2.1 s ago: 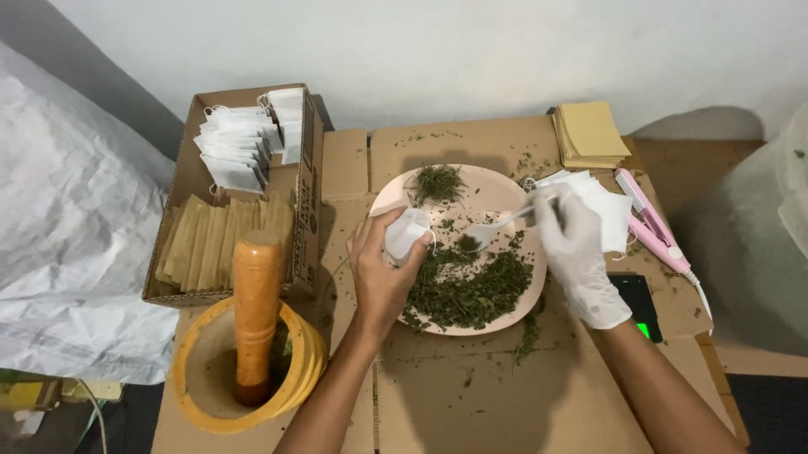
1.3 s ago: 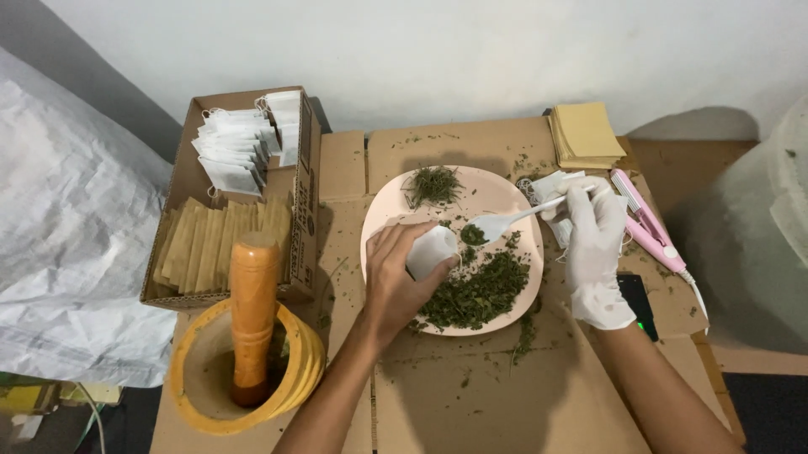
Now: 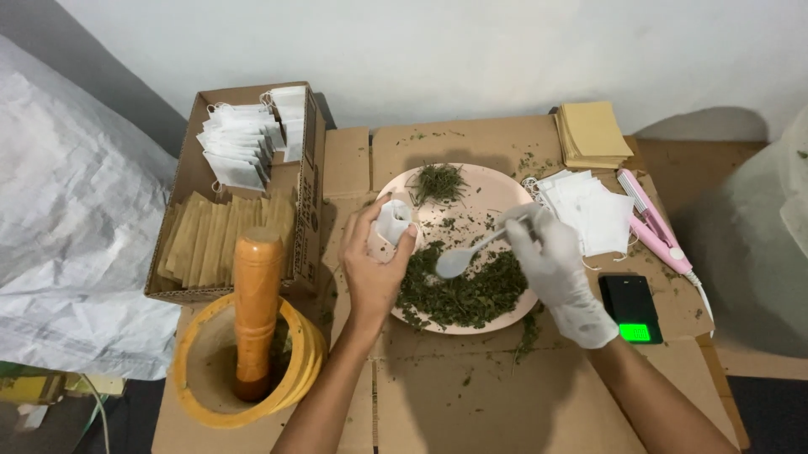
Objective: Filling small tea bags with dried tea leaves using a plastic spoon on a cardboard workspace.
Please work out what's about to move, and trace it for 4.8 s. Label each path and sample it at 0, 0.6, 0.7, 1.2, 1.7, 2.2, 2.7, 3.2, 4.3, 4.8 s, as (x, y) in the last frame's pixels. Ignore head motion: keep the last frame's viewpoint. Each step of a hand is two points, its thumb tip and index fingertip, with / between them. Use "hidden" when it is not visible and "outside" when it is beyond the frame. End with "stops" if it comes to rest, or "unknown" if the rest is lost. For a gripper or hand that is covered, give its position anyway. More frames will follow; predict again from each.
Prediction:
white plastic spoon: (476, 247) (491, 238) (485, 242) (472, 249) (467, 253) (518, 214) (497, 234) (488, 240) (470, 249) (478, 234)
white drawstring tea bag: (394, 224) (398, 224) (396, 226) (399, 225) (401, 225) (436, 251) (438, 259) (442, 258) (435, 244) (406, 223)
left hand: (412, 234)/(387, 202) (416, 231)/(393, 201) (415, 233)/(391, 201) (418, 235)/(395, 205) (421, 234)/(397, 202) (462, 266)/(446, 228) (460, 265)/(451, 227) (464, 267)/(453, 229) (449, 256)/(432, 213) (415, 237)/(400, 201)
right hand: (507, 224)/(496, 230) (531, 218)/(515, 220) (525, 221)/(511, 223) (511, 218)/(500, 220) (503, 223)/(489, 227) (582, 192)/(568, 193) (555, 217)/(539, 218) (531, 229)/(519, 233) (498, 259)/(490, 250) (528, 221)/(515, 223)

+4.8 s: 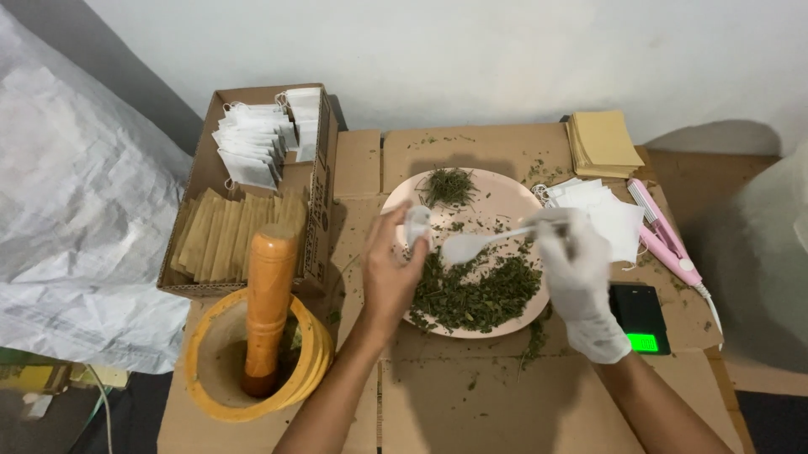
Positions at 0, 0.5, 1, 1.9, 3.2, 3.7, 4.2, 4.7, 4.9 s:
white plastic spoon: (489, 238) (461, 253) (483, 240) (480, 249) (502, 233) (512, 232) (492, 251) (489, 231) (458, 267)
white drawstring tea bag: (417, 226) (398, 217) (399, 217) (403, 220) (424, 231) (449, 256) (449, 256) (411, 225) (398, 220)
left hand: (425, 239)/(412, 204) (406, 234)/(386, 199) (408, 232)/(388, 198) (412, 234)/(393, 198) (438, 243)/(419, 207) (465, 271)/(458, 227) (463, 269)/(457, 226) (426, 241)/(399, 198) (414, 233)/(385, 195)
right hand: (540, 227)/(526, 229) (500, 241)/(494, 243) (526, 221)/(515, 222) (522, 223)/(511, 233) (550, 207)/(539, 214) (568, 207)/(549, 213) (521, 249)/(517, 247) (543, 226)/(529, 227) (492, 247)/(483, 254)

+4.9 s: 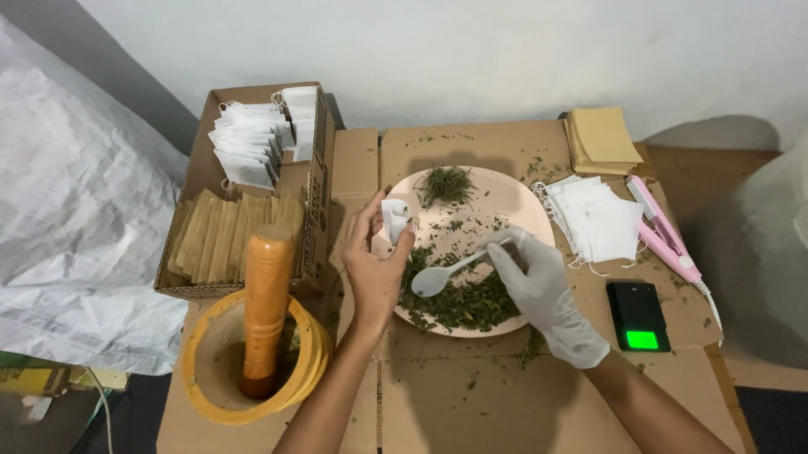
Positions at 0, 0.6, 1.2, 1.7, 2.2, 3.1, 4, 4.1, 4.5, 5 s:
white plastic spoon: (456, 266) (480, 252) (465, 270) (495, 276) (531, 258) (491, 249) (497, 242) (506, 235) (495, 240) (531, 216)
white drawstring tea bag: (395, 219) (398, 221) (398, 220) (399, 222) (398, 221) (400, 221) (407, 224) (407, 225) (412, 227) (446, 251)
left hand: (411, 232)/(382, 194) (416, 234)/(387, 197) (415, 232)/(386, 196) (414, 235)/(387, 199) (415, 234)/(388, 198) (417, 235)/(389, 198) (423, 239)/(395, 199) (426, 239)/(397, 200) (431, 243)/(404, 204) (467, 266)/(449, 217)
right hand: (490, 246)/(481, 252) (515, 227)/(504, 233) (501, 243)/(490, 248) (515, 239)/(508, 248) (548, 217)/(546, 231) (520, 221)/(514, 232) (537, 214)/(527, 218) (549, 207)/(537, 209) (536, 211)/(526, 215) (594, 193)/(581, 196)

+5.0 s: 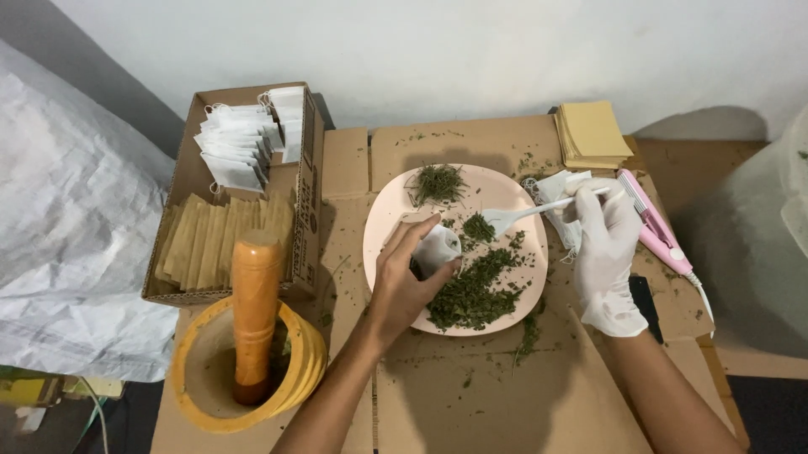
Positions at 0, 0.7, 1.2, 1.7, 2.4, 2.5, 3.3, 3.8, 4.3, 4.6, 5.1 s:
white plastic spoon: (521, 213) (506, 226) (499, 217) (489, 236) (502, 228) (513, 220) (482, 251) (465, 273) (485, 246) (497, 268) (477, 269)
white drawstring tea bag: (437, 250) (419, 236) (420, 236) (418, 235) (423, 237) (427, 242) (437, 253) (396, 224) stops
left hand: (458, 265)/(440, 216) (441, 249)/(420, 204) (439, 249)/(417, 203) (439, 248)/(417, 204) (443, 254)/(422, 206) (447, 259)/(426, 209) (455, 264)/(442, 218) (410, 237)/(381, 194) (414, 238)/(385, 198) stops
right hand: (584, 188)/(571, 192) (542, 205)/(532, 207) (542, 199)/(530, 196) (534, 207)/(521, 210) (547, 199)/(537, 203) (569, 195)/(555, 201) (512, 259)/(504, 252) (494, 236)/(490, 250) (519, 219)/(509, 227) (517, 227)/(508, 239) (499, 235)/(501, 248)

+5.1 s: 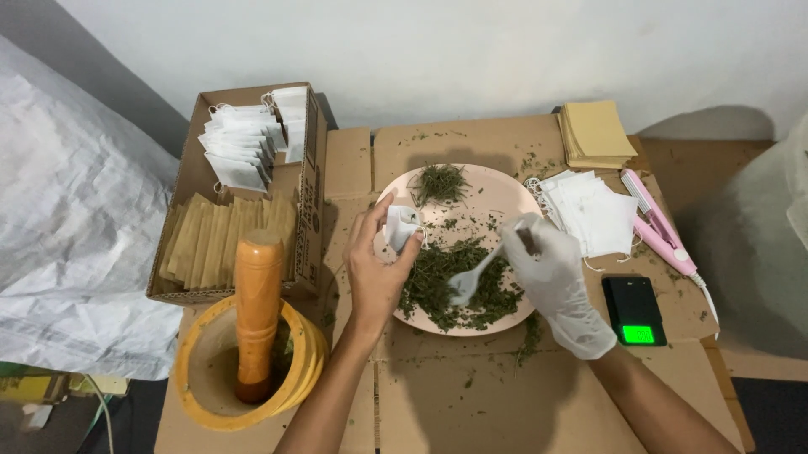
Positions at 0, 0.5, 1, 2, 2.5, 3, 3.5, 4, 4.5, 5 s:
white plastic spoon: (480, 269) (486, 250) (459, 259) (489, 234) (522, 242) (533, 262) (500, 258) (478, 250) (493, 251) (471, 250)
white drawstring tea bag: (403, 226) (405, 226) (404, 227) (431, 247) (406, 232) stops
left hand: (420, 240)/(391, 198) (422, 240)/(394, 197) (420, 239)/(393, 197) (451, 257)/(435, 212) (425, 244)/(401, 202) stops
right hand: (502, 235)/(503, 248) (528, 211)/(514, 221) (495, 233)/(486, 242) (524, 238)/(525, 246) (544, 213)/(536, 216) (549, 220)/(543, 224) (523, 226)/(513, 234) (504, 227)/(500, 238) (524, 218)/(508, 230) (513, 217)/(501, 229)

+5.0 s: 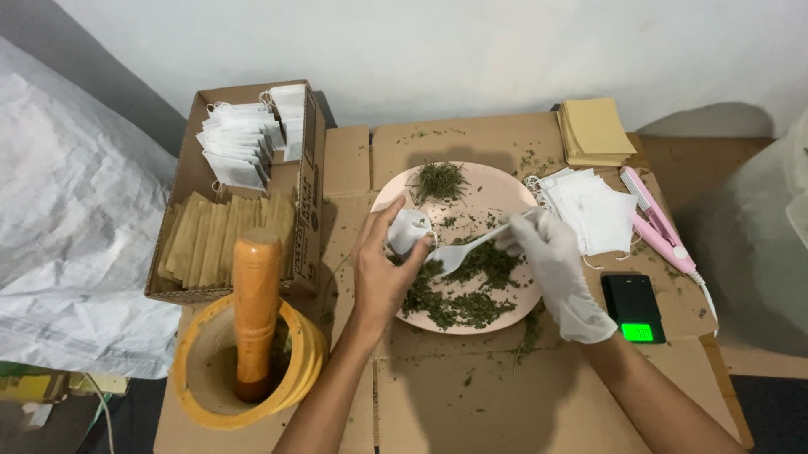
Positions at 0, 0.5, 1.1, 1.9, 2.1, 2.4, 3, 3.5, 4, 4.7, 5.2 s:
white plastic spoon: (470, 247) (506, 216) (489, 220) (456, 271) stops
white drawstring tea bag: (409, 231) (437, 249) (412, 227) (423, 244) (452, 264) (460, 250) (454, 266) (465, 251) (463, 248) (476, 245) (621, 278)
left hand: (428, 241)/(404, 198) (459, 257)/(440, 211) (424, 238)/(403, 200) (412, 223)/(406, 221) (434, 243)/(469, 221) (474, 276)/(474, 247) (462, 265)/(466, 253) (477, 276)/(474, 253) (467, 270)/(464, 263) (458, 253)/(463, 253) (602, 266)/(591, 276)
right hand: (512, 214)/(500, 226) (565, 199)/(546, 210) (538, 216)/(522, 218) (470, 246)/(477, 225) (467, 264)/(466, 256) (481, 251)/(486, 246) (472, 255)/(474, 252) (485, 242)/(489, 248) (487, 240)/(493, 247) (507, 231)/(513, 222) (663, 286)/(669, 279)

